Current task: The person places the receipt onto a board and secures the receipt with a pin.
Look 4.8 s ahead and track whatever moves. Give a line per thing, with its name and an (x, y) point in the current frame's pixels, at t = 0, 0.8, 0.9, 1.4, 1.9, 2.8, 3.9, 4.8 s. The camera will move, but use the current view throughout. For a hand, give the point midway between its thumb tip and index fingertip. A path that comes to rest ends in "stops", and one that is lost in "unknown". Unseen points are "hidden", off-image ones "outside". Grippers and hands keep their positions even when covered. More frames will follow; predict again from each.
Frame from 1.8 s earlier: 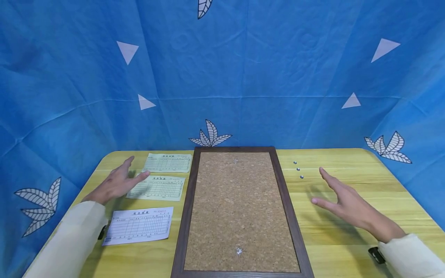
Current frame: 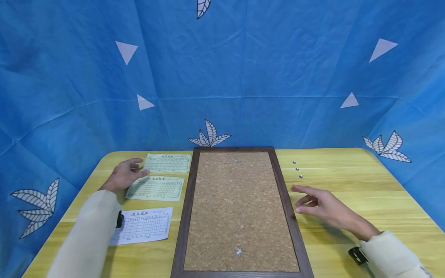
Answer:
pale green paper receipt: (167, 163) (167, 163) (167, 163) (167, 163) (167, 161) (168, 165) (163, 162) (162, 152)
left hand: (149, 166) (149, 167) (149, 167) (150, 166) (151, 167) (151, 168) (143, 161) (140, 157)
right hand: (293, 196) (290, 203) stops

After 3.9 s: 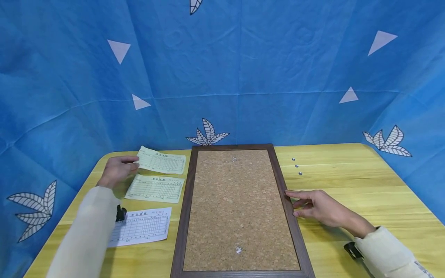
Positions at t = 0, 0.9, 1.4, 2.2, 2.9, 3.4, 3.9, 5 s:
pale green paper receipt: (161, 162) (159, 152) (165, 151) (174, 151) (184, 149) (190, 149) (196, 149) (209, 148)
left hand: (141, 162) (138, 157) (145, 156) (154, 156) (162, 155) (169, 155) (174, 155) (187, 153)
right hand: (288, 202) (288, 201) (288, 202) (288, 202) (287, 201) (285, 196) (281, 187) (269, 167)

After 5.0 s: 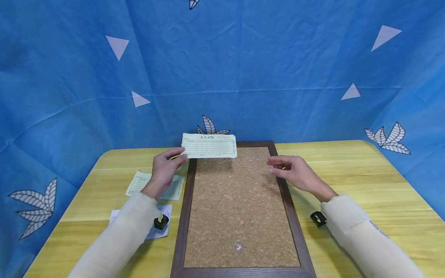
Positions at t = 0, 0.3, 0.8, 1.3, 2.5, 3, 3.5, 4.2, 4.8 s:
pale green paper receipt: (209, 146) (211, 146) (215, 145) (220, 145) (227, 145) (230, 143) (232, 142) (231, 144) (231, 147)
left hand: (187, 151) (189, 151) (193, 151) (197, 151) (205, 151) (209, 149) (212, 148) (212, 150) (213, 152)
right hand: (270, 164) (268, 161) (265, 153) (262, 150) (251, 149) (254, 146) (256, 144) (255, 145) (255, 149)

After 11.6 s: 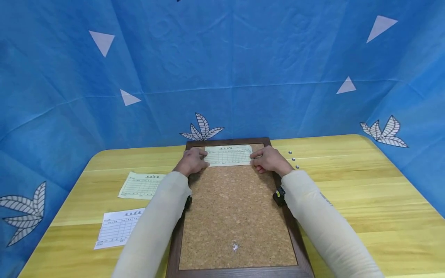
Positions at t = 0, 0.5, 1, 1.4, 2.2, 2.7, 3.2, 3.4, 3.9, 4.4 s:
right hand: (252, 159) (257, 155) (266, 151) (271, 150) (279, 147) (287, 146) (290, 146) (292, 146) (293, 147) (293, 149)

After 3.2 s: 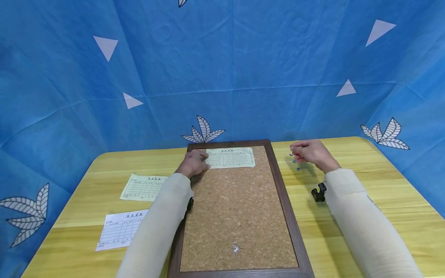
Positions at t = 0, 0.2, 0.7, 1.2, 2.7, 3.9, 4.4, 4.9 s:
small silver thumbtack: (291, 154) (291, 154) (291, 154) (291, 154) (290, 155) (287, 147) (286, 146) (279, 143)
right hand: (291, 148) (292, 148) (293, 149) (293, 151) (291, 154) (288, 147) (286, 146) (280, 143)

